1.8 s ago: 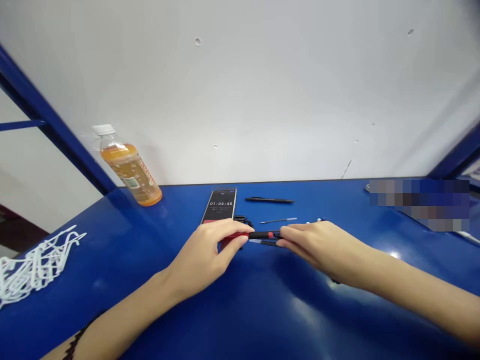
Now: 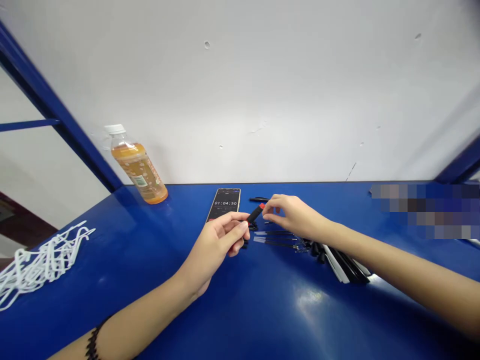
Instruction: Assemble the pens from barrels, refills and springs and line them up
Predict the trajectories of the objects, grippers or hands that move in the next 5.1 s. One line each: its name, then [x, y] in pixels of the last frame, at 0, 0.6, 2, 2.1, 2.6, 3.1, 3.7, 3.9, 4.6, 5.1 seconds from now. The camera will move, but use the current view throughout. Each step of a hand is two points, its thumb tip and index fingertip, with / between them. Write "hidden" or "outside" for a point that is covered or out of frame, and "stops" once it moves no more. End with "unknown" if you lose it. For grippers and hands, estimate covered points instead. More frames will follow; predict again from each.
red pen barrel with black grip: [247, 221] [243, 227] [255, 233] [254, 233] [261, 239] [265, 245] [263, 241] [256, 243] [259, 247] [261, 249]
thin pen refill: [282, 221] [282, 221] [279, 214] [284, 206] [304, 216] [297, 234] [290, 230] hidden hidden hidden
left hand: [250, 221]/[253, 219] [249, 230]/[253, 226] [258, 233]/[261, 234] [258, 233]/[261, 234] [265, 238]/[268, 240] [270, 246]/[274, 243] [267, 242]/[271, 241] [263, 246]/[267, 244] [263, 248]/[268, 246] [268, 252]/[273, 250]
right hand: [265, 217]/[264, 220] [271, 206]/[269, 210] [282, 210]/[270, 208] [288, 205]/[277, 206] [315, 212]/[311, 212] [298, 239]/[292, 226] [306, 245]/[306, 252] [311, 237]/[311, 245] [310, 240]/[309, 247] [330, 260]/[322, 256]

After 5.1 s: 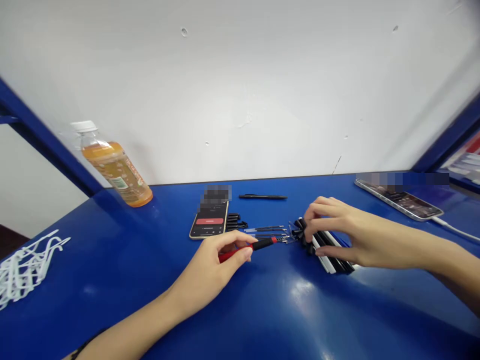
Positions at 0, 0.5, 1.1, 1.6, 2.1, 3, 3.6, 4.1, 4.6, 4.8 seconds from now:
red pen barrel with black grip: [247, 248] [248, 249] [253, 255] [255, 257] [262, 263] [265, 256] [283, 207] [280, 210] [278, 212] [276, 213]
black cone pen tip: hidden [297, 236] [293, 248] [284, 253] hidden hidden hidden hidden hidden hidden
left hand: [254, 251]/[260, 248] [253, 251]/[259, 249] [255, 256]/[265, 254] [252, 266]/[267, 260] [262, 259]/[267, 264] [253, 258]/[261, 267] [228, 211]/[231, 214] [237, 207]/[237, 210] [240, 213]/[242, 216] [246, 214]/[243, 215]
right hand: [315, 254]/[308, 250] [302, 241]/[296, 243] [287, 254]/[282, 254] [278, 245]/[281, 269] [301, 260]/[285, 257] [303, 254]/[307, 264] [307, 211]/[298, 210] [305, 213]/[295, 211] [304, 215]/[295, 214] [303, 217]/[298, 225]

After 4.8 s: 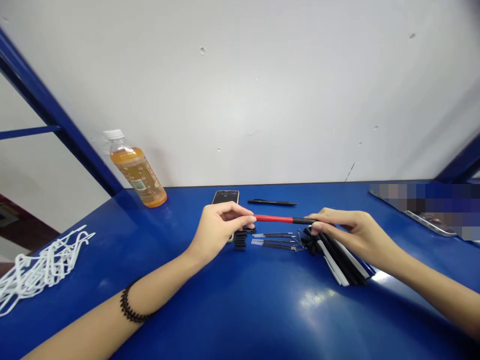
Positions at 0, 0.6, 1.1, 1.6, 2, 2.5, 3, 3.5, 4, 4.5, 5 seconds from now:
red pen barrel with black grip: [287, 219] [272, 207] stops
blue pen barrel with black grip: [360, 260] [360, 260] [360, 260] [363, 258] [332, 224] [288, 274] [297, 269] [305, 260] [305, 262] [299, 266] [325, 241]
small black pen end cap: [253, 218] [252, 212] [251, 208] stops
left hand: [257, 219]/[253, 220] [253, 208]/[257, 208] [237, 214]/[240, 217] [240, 249]/[241, 253] [251, 245]/[257, 249] [267, 239]/[266, 233] [257, 230]/[270, 224] [255, 224]/[257, 230] [260, 225]/[261, 230] [281, 229]/[278, 229] [275, 236]/[280, 231]
right hand: [314, 225]/[309, 233] [297, 208]/[290, 208] [335, 219]/[334, 219] [349, 240]/[343, 241] [326, 222]/[318, 213] [291, 282]/[284, 285] [294, 273]/[282, 268] [299, 265]/[286, 261] [299, 265]/[291, 269] [294, 268]/[287, 271] [311, 240]/[298, 229]

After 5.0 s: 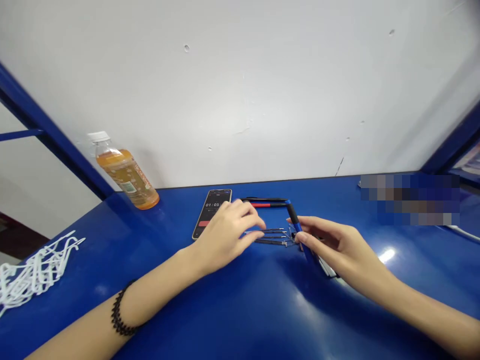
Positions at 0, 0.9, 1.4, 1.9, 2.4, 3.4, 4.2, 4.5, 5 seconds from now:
blue pen barrel with black grip: [301, 235] [303, 233] [293, 246] [288, 248] [256, 242] [247, 262] [246, 263] [253, 276] [244, 259]
thin pen refill: hidden hidden [251, 210] [260, 210] [268, 217] [277, 251] [276, 253] [276, 250] [276, 246]
left hand: [263, 233]/[268, 228] [265, 240]/[263, 240] [253, 206]/[252, 212] [270, 221]/[267, 216] [264, 236]/[267, 243] [259, 262]/[273, 253] [259, 262]/[274, 253] [263, 275]/[280, 263] [259, 257]/[270, 247]
right hand: [296, 235]/[286, 225] [299, 234]/[288, 223] [292, 250]/[280, 240] [289, 255]/[277, 245] [301, 249]/[295, 252] [294, 248]/[291, 254] [293, 252]/[289, 257] [288, 265]/[286, 266] [301, 222]/[296, 223]

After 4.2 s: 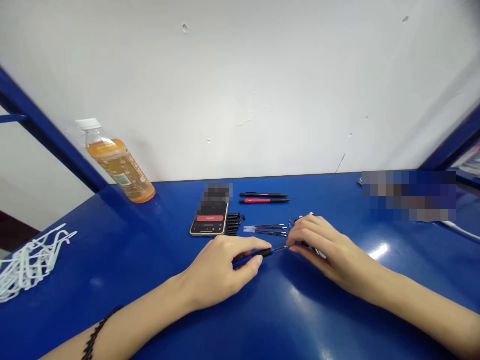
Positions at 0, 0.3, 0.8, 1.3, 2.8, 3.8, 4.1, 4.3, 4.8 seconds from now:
blue pen barrel with black grip: [247, 259] [255, 273] [245, 255] [242, 254] [260, 261] [267, 253] [272, 264] [267, 250] [280, 209]
black cone pen tip: hidden hidden hidden [296, 223] [284, 256] [300, 251] hidden hidden hidden
left hand: [260, 258]/[275, 249] [264, 272]/[281, 260] [260, 254]/[272, 243] [258, 251]/[270, 241] [258, 262]/[274, 264] [260, 259]/[271, 245] [270, 263]/[275, 293] [256, 256]/[268, 248] [233, 210]/[233, 215]
right hand: [295, 248]/[291, 253] [290, 261]/[288, 262] [303, 218]/[298, 219] [295, 217]/[294, 220] [281, 248]/[280, 276] [297, 245]/[315, 280] [308, 263]/[303, 265] [293, 248]/[313, 275] [307, 215]/[314, 231]

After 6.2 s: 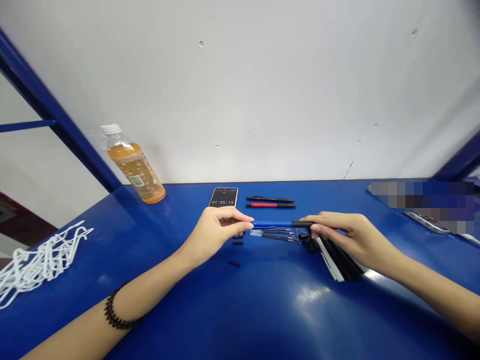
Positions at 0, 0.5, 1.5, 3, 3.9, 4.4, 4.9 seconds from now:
blue pen barrel with black grip: [283, 224] [283, 225] [273, 210] stops
white pen barrel with black grip: [347, 249] [347, 249] [347, 249] [316, 230] [298, 264] [303, 257] [302, 257]
small black pen end cap: [251, 224] [248, 224] hidden [248, 207] [248, 207] hidden hidden
left hand: [253, 225]/[252, 224] [253, 230]/[247, 204] [257, 206]/[261, 209] [249, 249]/[252, 255] [274, 235]/[282, 238] [250, 220]/[249, 220] [254, 218]/[257, 222]
right hand: [314, 225]/[300, 225] [311, 231]/[298, 232] [291, 213]/[291, 212] [314, 225]/[304, 217] [295, 259]/[281, 247] [301, 254]/[287, 242] [300, 253]/[286, 241]

